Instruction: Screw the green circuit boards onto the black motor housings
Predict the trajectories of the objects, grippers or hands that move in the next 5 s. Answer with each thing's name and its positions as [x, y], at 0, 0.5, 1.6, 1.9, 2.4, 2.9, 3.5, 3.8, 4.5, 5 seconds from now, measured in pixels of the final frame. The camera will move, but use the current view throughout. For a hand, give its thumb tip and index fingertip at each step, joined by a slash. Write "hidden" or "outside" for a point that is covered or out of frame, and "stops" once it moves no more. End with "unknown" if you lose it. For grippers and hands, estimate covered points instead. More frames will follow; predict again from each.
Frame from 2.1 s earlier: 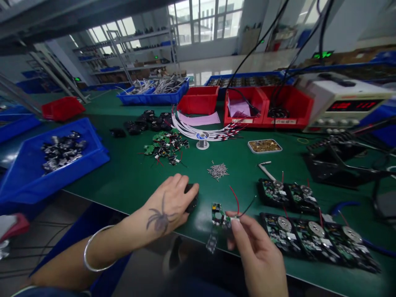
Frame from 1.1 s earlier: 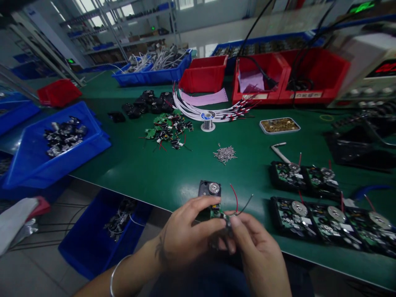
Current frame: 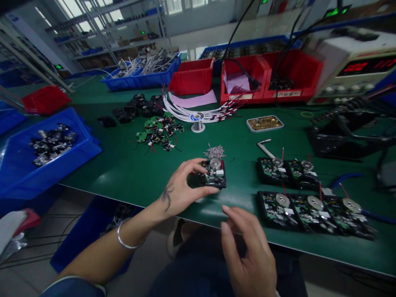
black motor housing: [214, 173] [259, 166] [255, 163] stops
green circuit board with wires: [213, 176] [259, 167] [255, 163] stops
green circuit board with wires: hidden hidden hidden [142, 105] [219, 153] [216, 149] [219, 156] [216, 158] [214, 166] [216, 161]
left hand: [216, 190]/[206, 174] [255, 172]/[246, 151] [158, 120]/[151, 118] [144, 108]/[141, 100] [220, 172]/[221, 148] [212, 154]/[215, 143] [192, 153]/[192, 154] [195, 152]/[194, 155] [208, 159]/[213, 162] [199, 149]/[199, 151]
right hand: [226, 225]/[221, 208] [236, 233]/[225, 223] [206, 162]/[202, 159] [210, 161]/[207, 157] [224, 151]/[219, 149] [221, 150]/[217, 145] [226, 148]/[222, 149] [223, 151]/[219, 151] [216, 155]/[212, 158] [222, 151]/[217, 156]

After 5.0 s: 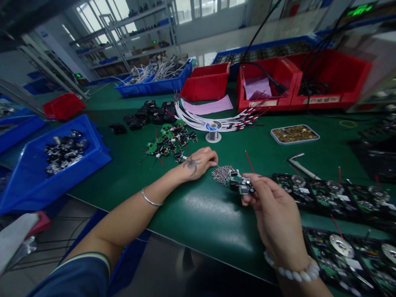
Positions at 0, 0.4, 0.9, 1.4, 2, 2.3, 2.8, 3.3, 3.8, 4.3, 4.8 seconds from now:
green circuit board with wires: [241, 184] [242, 188] [243, 192] [255, 187] [246, 188] [243, 188] [244, 189] [250, 187] [252, 180] [246, 184] [243, 185]
left hand: [215, 163]/[215, 165] [238, 181]/[239, 176] [234, 185]/[243, 189] [238, 183]/[248, 180] [217, 159]/[223, 159] [236, 176]/[240, 173] [238, 184]/[244, 182] [234, 181]/[247, 181] [229, 168]/[235, 159] [213, 173]/[210, 177] [231, 171]/[241, 169]
right hand: [251, 173]/[241, 176] [248, 175]/[239, 179] [247, 177]/[240, 185] [259, 174]/[253, 178] [255, 173]/[247, 179] [251, 174]/[245, 181] [253, 174]/[245, 181] [256, 172]/[250, 181] [260, 171]/[255, 179] [255, 173]/[248, 178] [253, 173]/[245, 179]

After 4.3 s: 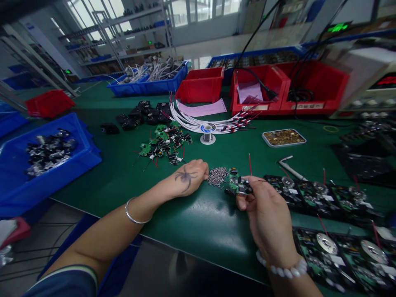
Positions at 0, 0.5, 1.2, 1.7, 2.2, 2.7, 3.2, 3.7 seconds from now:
green circuit board with wires: [239, 185] [237, 186] [241, 186] [236, 185] [232, 185] [231, 191] [226, 182] [227, 179]
black motor housing: hidden hidden hidden hidden [122, 118] [125, 117] [229, 170] [231, 176]
left hand: [207, 175]/[204, 178] [225, 173]/[235, 171] [233, 183]/[237, 183] [152, 121]/[146, 114] [136, 125]/[129, 122] [138, 110]/[134, 110] [223, 154]/[229, 156] [222, 163]/[230, 162]
right hand: [248, 174]/[241, 179] [245, 174]/[238, 180] [247, 175]/[240, 181] [241, 173]/[237, 180] [240, 175]/[234, 179] [242, 177]/[234, 175] [240, 178]/[238, 176] [239, 177]/[240, 177]

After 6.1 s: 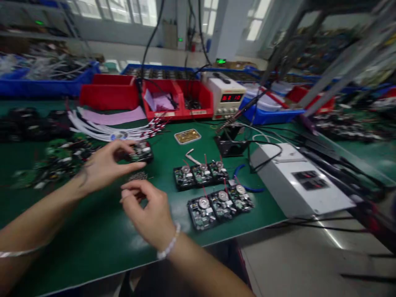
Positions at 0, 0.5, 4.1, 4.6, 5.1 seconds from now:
green circuit board with wires: [142, 153] [188, 156] stops
black motor housing: [142, 152] [188, 155] [191, 157] stops
left hand: [149, 161]/[143, 153] [187, 165]/[184, 153] unknown
right hand: [119, 193]/[115, 189] [118, 196]/[111, 200] [147, 162]/[141, 172] unknown

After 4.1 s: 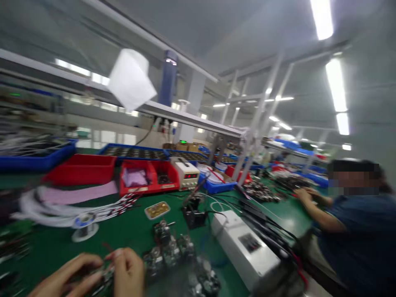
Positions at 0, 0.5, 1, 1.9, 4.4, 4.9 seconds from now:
green circuit board with wires: [104, 276] hidden hidden [108, 261] hidden hidden

